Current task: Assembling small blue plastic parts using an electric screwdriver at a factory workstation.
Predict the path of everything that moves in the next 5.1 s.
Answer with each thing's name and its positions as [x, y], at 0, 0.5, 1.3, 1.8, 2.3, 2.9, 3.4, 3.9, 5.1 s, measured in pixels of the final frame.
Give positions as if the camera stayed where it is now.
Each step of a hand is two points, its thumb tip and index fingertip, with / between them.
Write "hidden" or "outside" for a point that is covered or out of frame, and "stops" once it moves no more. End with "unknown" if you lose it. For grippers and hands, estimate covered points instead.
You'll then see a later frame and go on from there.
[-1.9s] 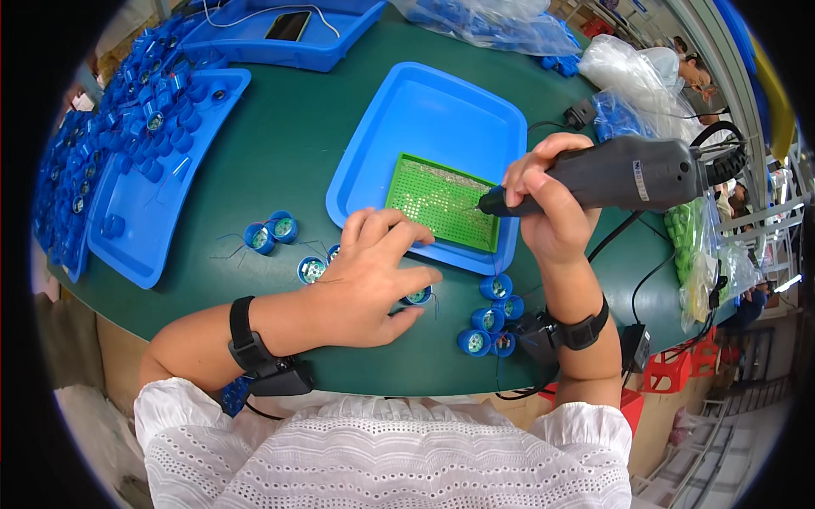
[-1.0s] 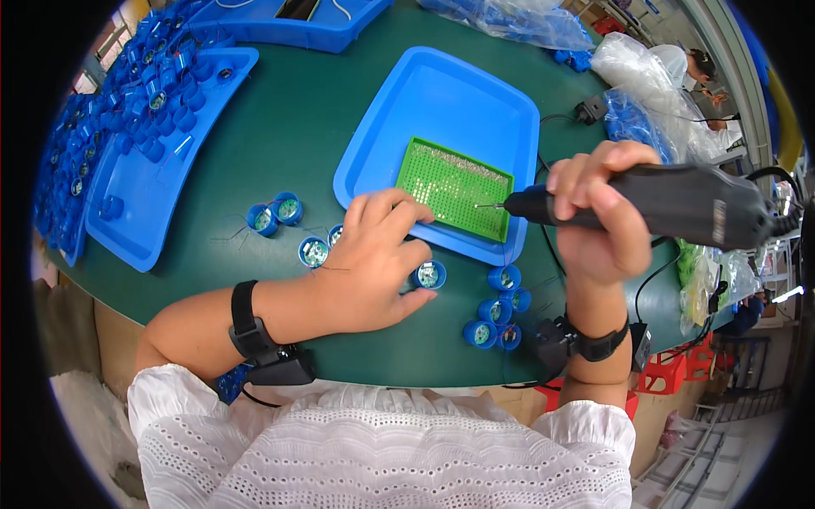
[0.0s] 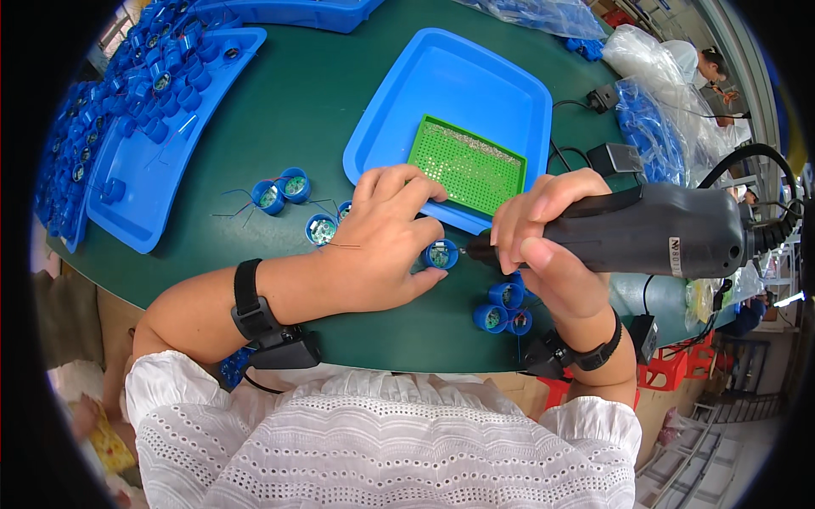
dark gray electric screwdriver: [620, 233] [606, 211] [667, 178] [642, 160] [637, 158] [664, 247] [617, 257] [615, 256] [609, 211]
right hand: [522, 244]/[543, 203] [476, 246]/[507, 215] [595, 164]/[607, 131] [571, 159]/[578, 127] [564, 157]/[572, 125] [623, 250]/[645, 202] [512, 270]/[532, 229] [505, 274]/[522, 235] [485, 246]/[507, 216]

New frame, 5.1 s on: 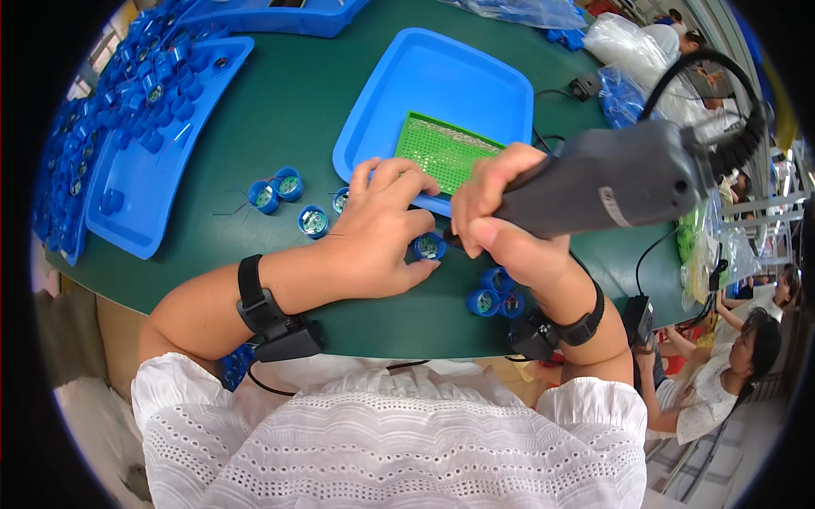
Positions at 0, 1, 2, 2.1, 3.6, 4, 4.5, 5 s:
dark gray electric screwdriver: [586, 187] [634, 149] [621, 146] [624, 146] [679, 250] [680, 239] [701, 239] [694, 238]
blue plastic cap with circuit board: [429, 247] [297, 228] stops
blue plastic cap with circuit board: [483, 302] [455, 264] [439, 250] [438, 250] [443, 250] [444, 246] [415, 136] [406, 136]
left hand: [427, 262]/[428, 234] [446, 282]/[448, 254] [431, 269]/[430, 237] [430, 269]/[429, 237] [425, 267]/[428, 260] [429, 264]/[430, 257] [392, 115]/[412, 129] [378, 113]/[403, 123]
right hand: [470, 227]/[489, 199] [564, 146]/[570, 116] [551, 146]/[559, 116] [556, 146]/[564, 117] [699, 277]/[727, 230] [693, 248]/[711, 200] [709, 239]/[723, 203] [700, 236]/[713, 200]

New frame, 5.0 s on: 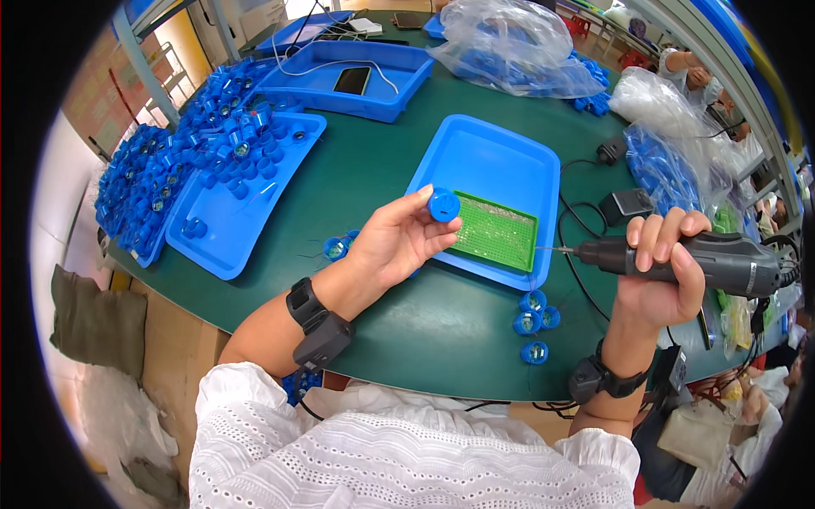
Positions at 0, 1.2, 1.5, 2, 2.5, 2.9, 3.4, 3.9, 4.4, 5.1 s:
dark gray electric screwdriver: [679, 260] [641, 292] [691, 293] [720, 360] [709, 342] [687, 313] [629, 269] [599, 269] [575, 288] [571, 292]
blue plastic cap with circuit board: [444, 206] [472, 322] [492, 289] [596, 270] [598, 268] [598, 268] hidden hidden hidden hidden
blue plastic cap with circuit board: [527, 323] [527, 323] [527, 323] [527, 323] [527, 323] [519, 315] [481, 305] stops
left hand: [424, 188]/[443, 196] [465, 335]/[475, 312] [481, 303]/[492, 275] [584, 281]/[593, 256] [507, 314]/[518, 288] [515, 327]/[512, 304] [478, 317]/[478, 297] stops
right hand: [683, 256]/[691, 220] [661, 302]/[670, 261] [710, 297]/[721, 264] [736, 370]/[753, 349] [727, 349]/[740, 331] [707, 312]/[719, 287] [633, 273]/[635, 227] [588, 286]/[598, 245] [527, 305]/[545, 277] [514, 311]/[525, 285]

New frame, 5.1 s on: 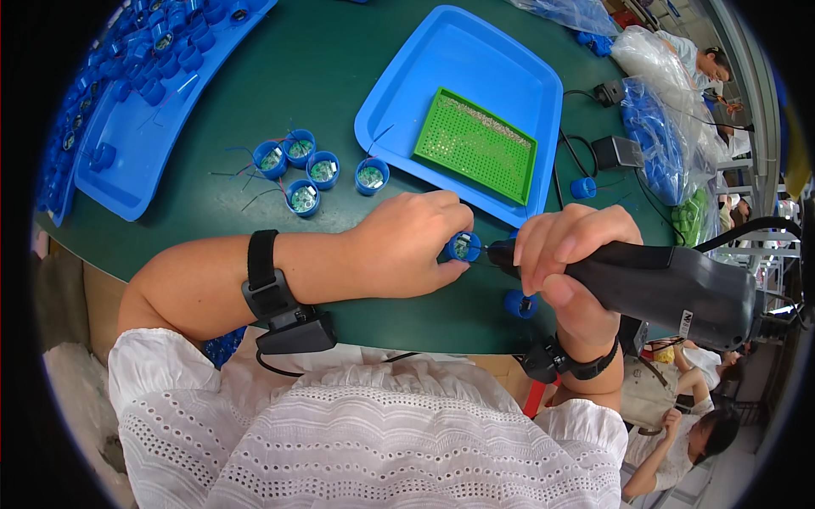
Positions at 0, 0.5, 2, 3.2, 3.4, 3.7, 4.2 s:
dark gray electric screwdriver: [630, 277] [632, 247] [659, 161] [683, 250] [660, 273] [640, 266] [635, 247]
right hand: [545, 283]/[570, 252] [530, 266]/[552, 243] [598, 148]/[610, 122] [661, 258]/[679, 210] [595, 280]/[628, 237] [554, 260]/[587, 230] [539, 251]/[566, 223]

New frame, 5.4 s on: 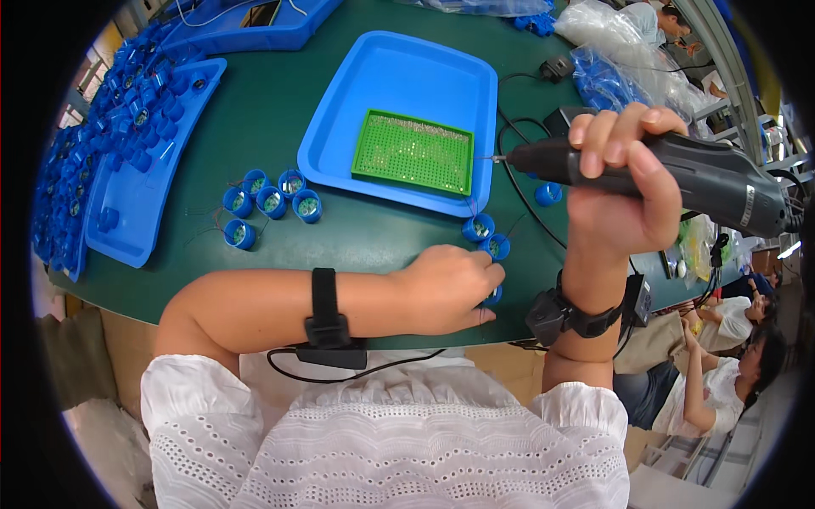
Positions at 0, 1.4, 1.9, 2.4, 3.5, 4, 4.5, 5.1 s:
dark gray electric screwdriver: [656, 172] [577, 114] [589, 169] [540, 204] [535, 200] [534, 206] [540, 131] [646, 141]
blue plastic cap with circuit board: [490, 294] [399, 237] [399, 238] [401, 236] [402, 238] [404, 242] [413, 231] [397, 236]
left hand: [484, 316]/[477, 285] [404, 260]/[396, 231] [400, 258]/[400, 230] [402, 257]/[402, 223] [403, 256]/[402, 226] [402, 259]/[401, 229] [409, 252]/[406, 222] [404, 258]/[392, 227]
right hand: [645, 163]/[652, 109] [508, 123]/[514, 94] [558, 177]/[574, 126] [464, 228]/[484, 185] [463, 219]/[485, 179] [453, 226]/[472, 184] [427, 189]/[443, 154] [544, 149]/[551, 102]

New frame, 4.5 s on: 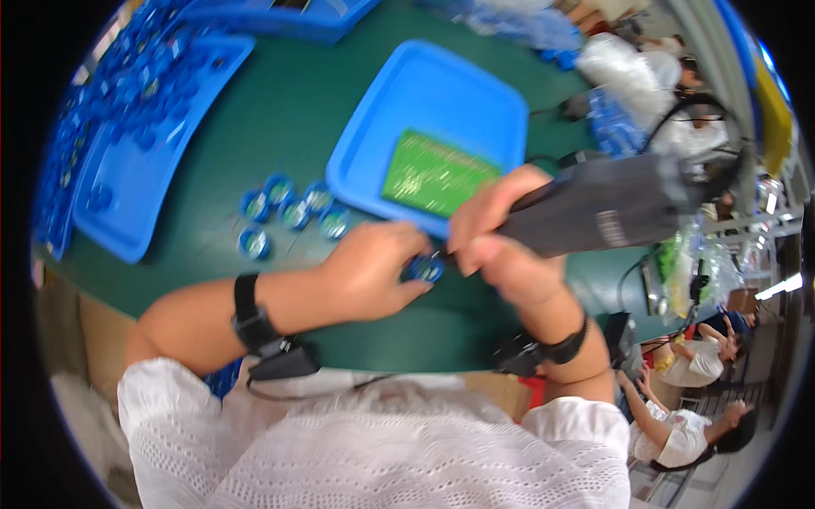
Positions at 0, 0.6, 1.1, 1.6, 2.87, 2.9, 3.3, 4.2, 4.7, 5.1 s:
dark gray electric screwdriver: [576, 211] [662, 238] [617, 188] [604, 182] [624, 229] [619, 231] [605, 243] [627, 264] [616, 276] [622, 291]
blue plastic cap with circuit board: [425, 268] [408, 271] [413, 276] stops
left hand: [417, 287]/[417, 258] [411, 292]/[402, 260] [405, 293]/[410, 265] [409, 292]/[410, 264] [417, 254]/[429, 229] [418, 254]/[431, 229] [417, 251]/[417, 246] [416, 251]/[415, 246] [412, 259]/[411, 254] [419, 257]/[419, 252]
right hand: [465, 248]/[482, 214] [583, 237]/[594, 193] [555, 185]/[564, 158] [543, 183]/[552, 157] [597, 225]/[608, 180] [594, 228]/[604, 183] [576, 246]/[592, 194] [592, 270]/[613, 225] [597, 285]/[615, 238] [608, 294]/[627, 245]

